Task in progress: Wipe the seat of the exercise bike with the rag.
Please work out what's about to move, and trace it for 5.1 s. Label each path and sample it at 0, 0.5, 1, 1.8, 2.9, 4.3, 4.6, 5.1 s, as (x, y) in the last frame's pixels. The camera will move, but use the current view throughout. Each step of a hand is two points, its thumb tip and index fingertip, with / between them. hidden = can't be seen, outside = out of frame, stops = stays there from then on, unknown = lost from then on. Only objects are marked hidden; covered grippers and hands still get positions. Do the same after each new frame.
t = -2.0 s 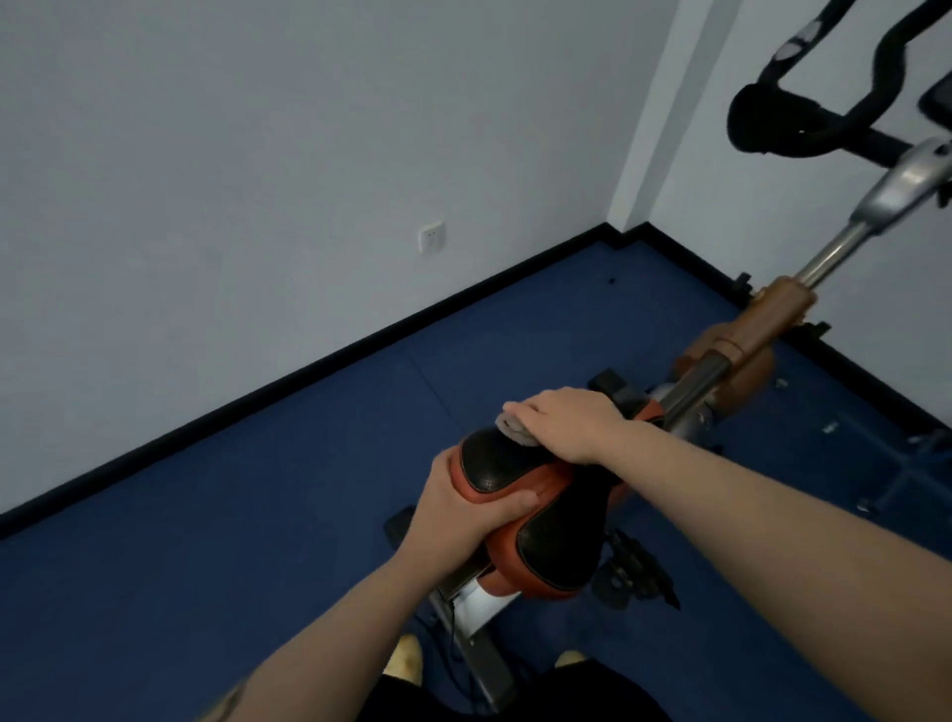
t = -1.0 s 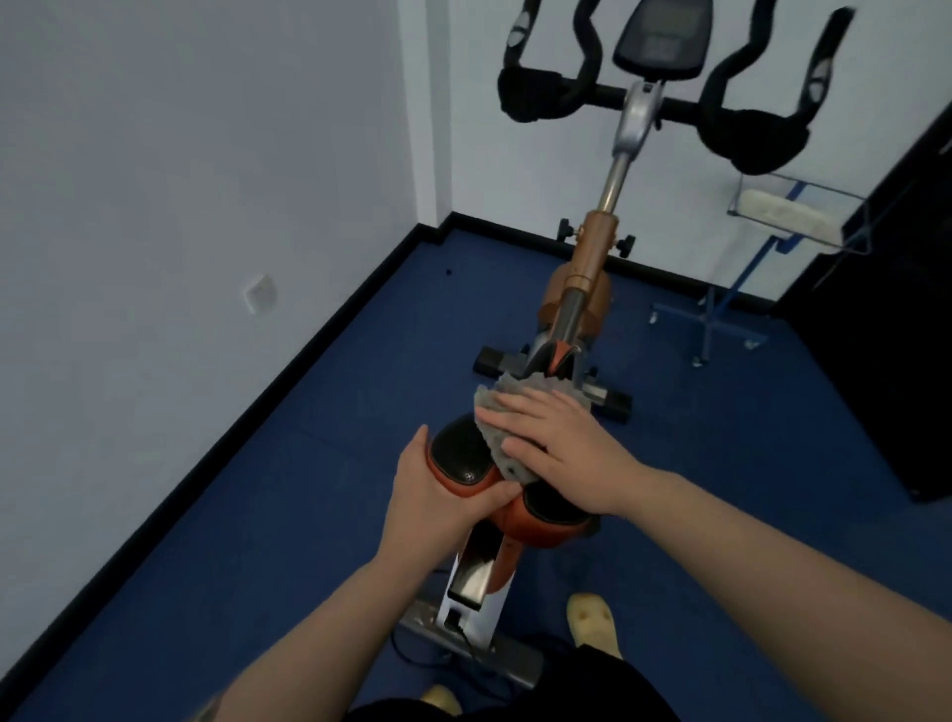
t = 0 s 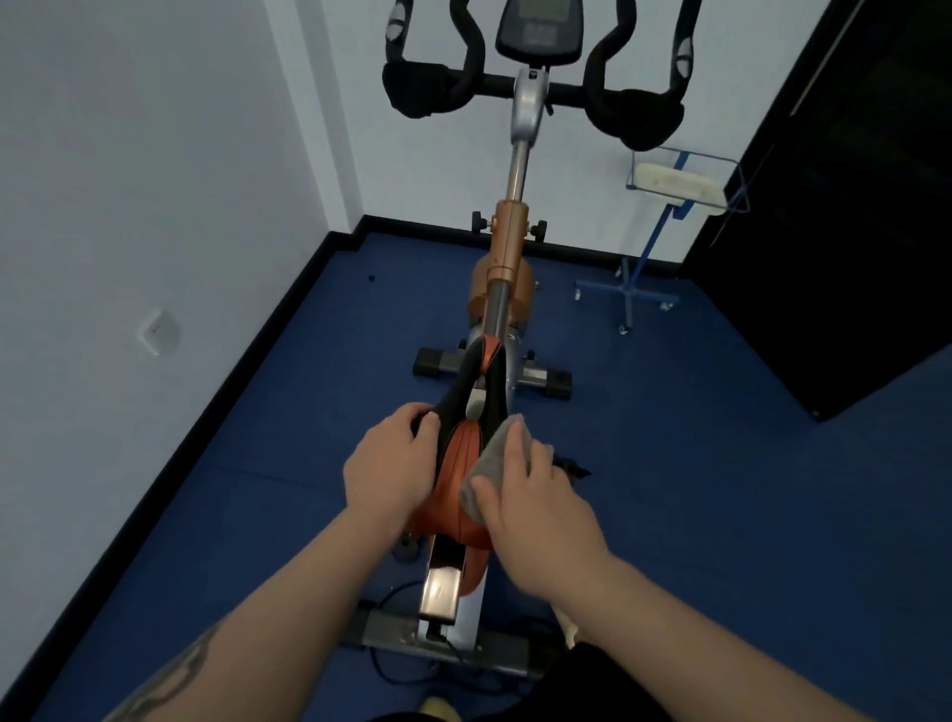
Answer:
gray cloth rag: (497, 464) (487, 396) (471, 375) (447, 394) (408, 510) (430, 418) (459, 387) (484, 354)
left hand: (425, 408)/(430, 402) (424, 409)/(430, 407) (383, 426)/(404, 427) (497, 457)/(370, 506) (522, 463)/(469, 477) (430, 472)/(378, 465) (409, 436)/(410, 419) (421, 405)/(434, 407)
right hand: (481, 478)/(517, 423) (474, 387)/(513, 361) (453, 367)/(443, 386) (421, 387)/(432, 400) (390, 545)/(403, 535) (409, 398)/(429, 414) (448, 387)/(435, 389) (467, 364)/(472, 329)

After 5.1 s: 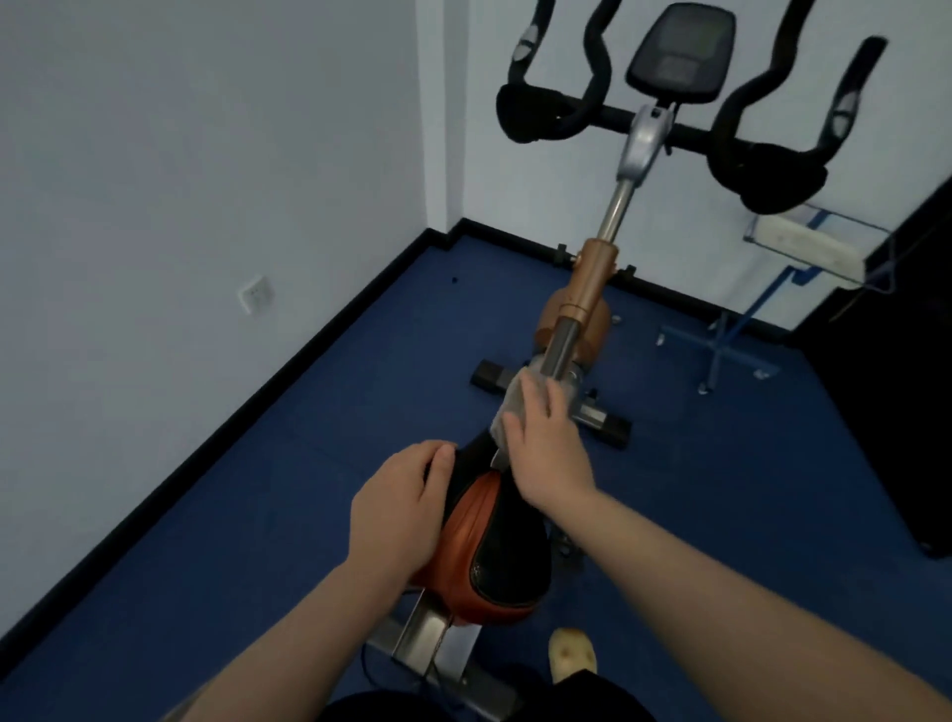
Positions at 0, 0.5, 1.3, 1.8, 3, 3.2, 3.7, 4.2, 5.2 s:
gray cloth rag: (525, 403) (516, 500) (507, 475) (515, 519) (500, 498) (500, 505) (496, 527) (517, 458) (488, 452)
left hand: (443, 445)/(458, 447) (443, 444)/(457, 450) (447, 448)/(461, 454) (447, 449)/(461, 450) (452, 448)/(463, 450) (446, 449)/(460, 453) (448, 449)/(462, 452) (448, 450)/(461, 447) (381, 484)/(399, 469)
right hand: (504, 411)/(520, 373) (506, 497)/(543, 464) (494, 480)/(549, 445) (510, 512)/(561, 479) (477, 505)/(533, 458) (467, 512)/(525, 463) (470, 536)/(528, 484) (510, 459)/(556, 435) (468, 502)/(434, 457)

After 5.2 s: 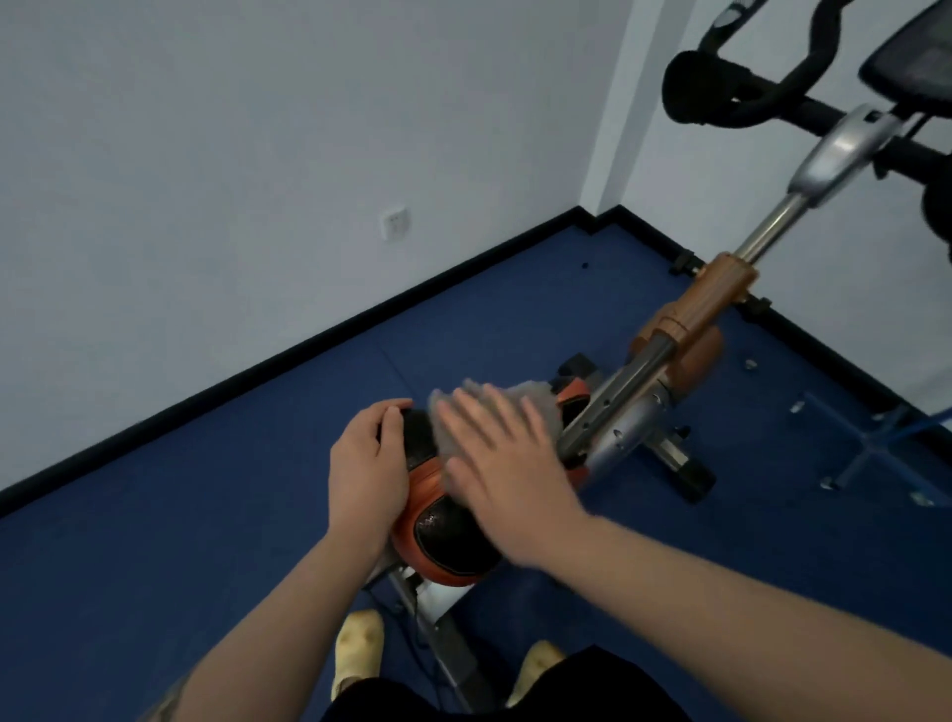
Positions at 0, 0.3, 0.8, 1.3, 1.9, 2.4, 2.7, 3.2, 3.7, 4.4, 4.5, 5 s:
gray cloth rag: (491, 421) (501, 415) (434, 433) (416, 429) (392, 429) (477, 415) (543, 402) (482, 503) (490, 481) (464, 491) (473, 467) (452, 485)
left hand: (386, 407)/(410, 403) (368, 417)/(394, 404) (470, 532)/(350, 416) (469, 535)/(358, 444) (468, 538)/(357, 426) (412, 414)/(425, 390) (451, 408)/(472, 396) (449, 412)/(472, 397) (454, 410)/(473, 400) (451, 410)/(469, 415) (449, 410)/(465, 416) (449, 414)/(465, 425)
right hand: (450, 456)/(441, 404) (449, 421)/(443, 381) (422, 432)/(398, 398) (397, 417)/(384, 399) (369, 419)/(356, 403) (449, 420)/(447, 400) (508, 413)/(541, 375) (449, 497)/(512, 465) (477, 477)/(545, 468) (437, 468)/(476, 433) (473, 444)/(493, 419) (432, 477)/(515, 473)

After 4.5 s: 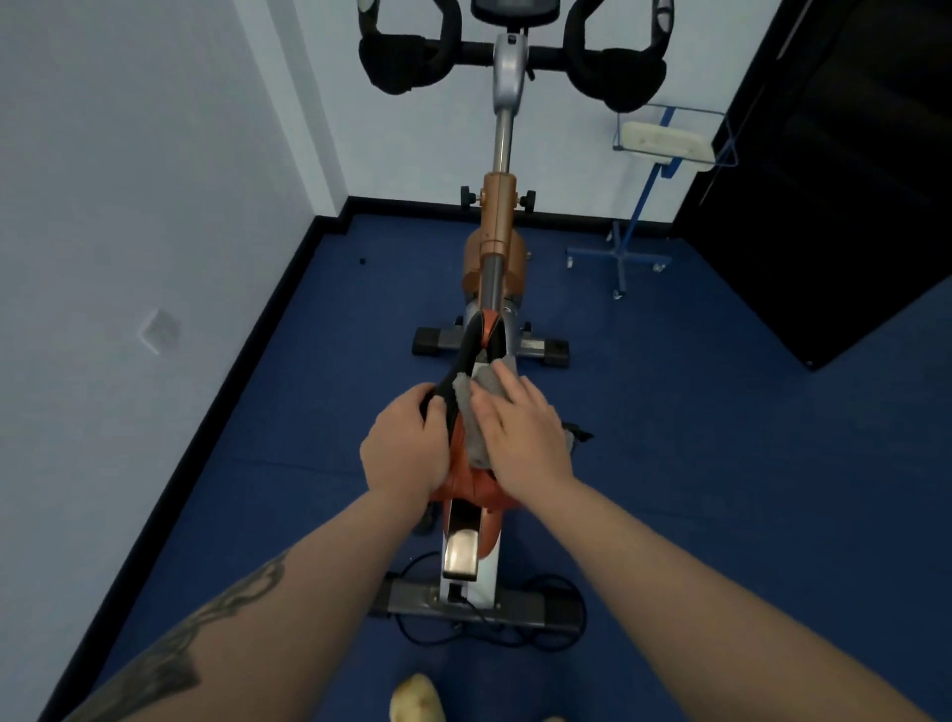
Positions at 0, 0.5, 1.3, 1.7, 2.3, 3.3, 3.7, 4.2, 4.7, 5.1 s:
gray cloth rag: (486, 412) (490, 431) (503, 432) (490, 406) (498, 427) (501, 403) (498, 394) (475, 326) (481, 338) (486, 412)
right hand: (478, 394)/(467, 374) (476, 435)/(518, 388) (496, 419)/(530, 391) (481, 399)/(511, 360) (485, 423)/(513, 386) (498, 396)/(514, 375) (491, 390)/(506, 371) (469, 318)/(469, 303) (466, 342)/(490, 308) (467, 422)/(497, 363)

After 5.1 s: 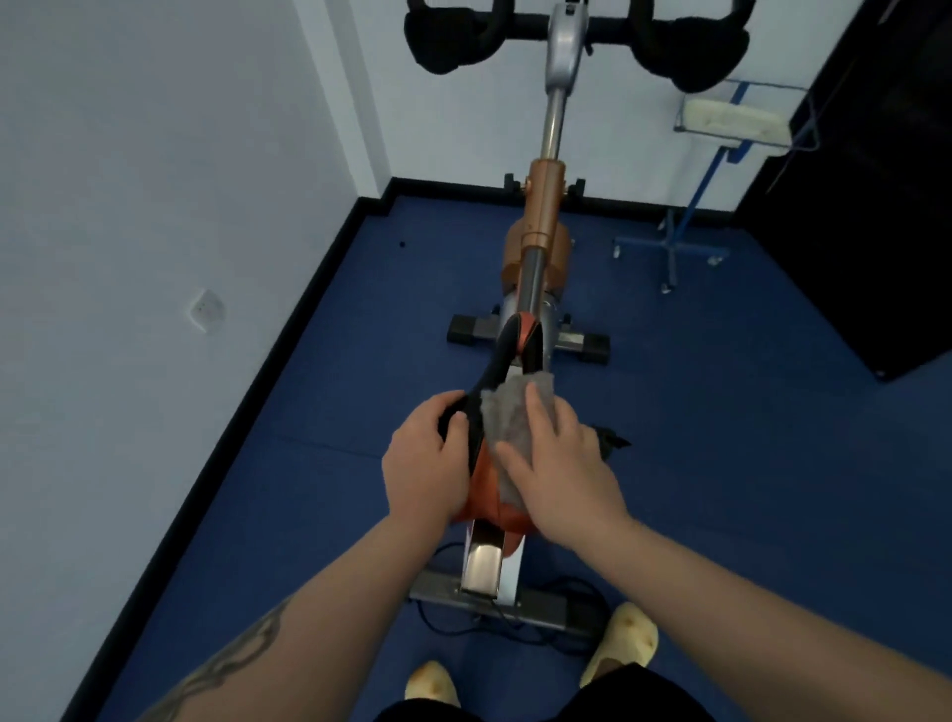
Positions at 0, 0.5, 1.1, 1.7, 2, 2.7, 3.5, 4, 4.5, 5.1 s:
gray cloth rag: (516, 427) (564, 434) (539, 448) (525, 339) (488, 359) (446, 422) (426, 445) (449, 526) (410, 466) (451, 410)
left hand: (455, 412)/(464, 391) (454, 413)/(469, 388) (452, 414)/(467, 389) (431, 408)/(445, 403) (428, 411)/(449, 406) (523, 460)/(393, 440) (520, 455)/(467, 442) (548, 450)/(474, 446) (550, 450)/(460, 439) (561, 457)/(405, 456)
right hand: (495, 437)/(531, 374) (564, 424)/(557, 412) (531, 448)/(560, 419) (519, 327)/(541, 324) (466, 359)/(464, 364) (421, 415)/(431, 416) (407, 440)/(394, 443) (444, 564)/(449, 521) (378, 474)/(414, 477) (422, 402)/(431, 417)

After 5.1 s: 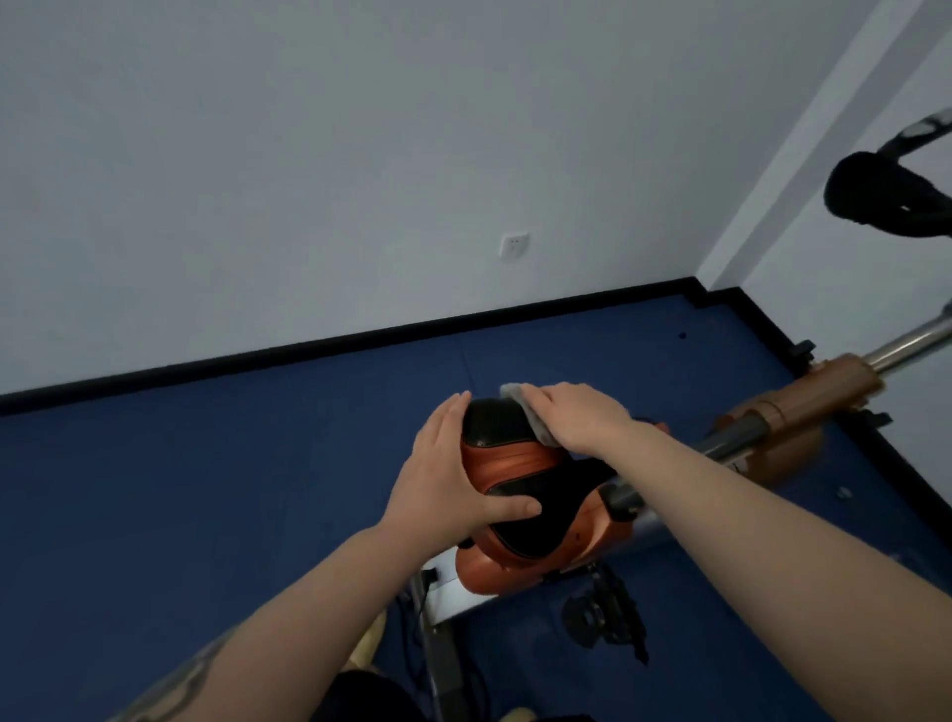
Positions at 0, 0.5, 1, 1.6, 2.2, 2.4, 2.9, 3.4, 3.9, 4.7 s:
gray cloth rag: (533, 414) (609, 417) (629, 424) (577, 469) (527, 473) (567, 471) (534, 475) (555, 471) (540, 476) (549, 465)
left hand: (540, 508)/(470, 389) (548, 444)/(546, 410) (530, 403)/(551, 403) stops
right hand: (519, 380)/(519, 407) (613, 393)/(617, 426) (608, 417)/(665, 424) (567, 461)/(608, 485) (484, 466)/(571, 477) (553, 454)/(625, 484) (510, 460)/(594, 481) (543, 458)/(615, 487) (515, 460)/(590, 484) (527, 451)/(603, 468)

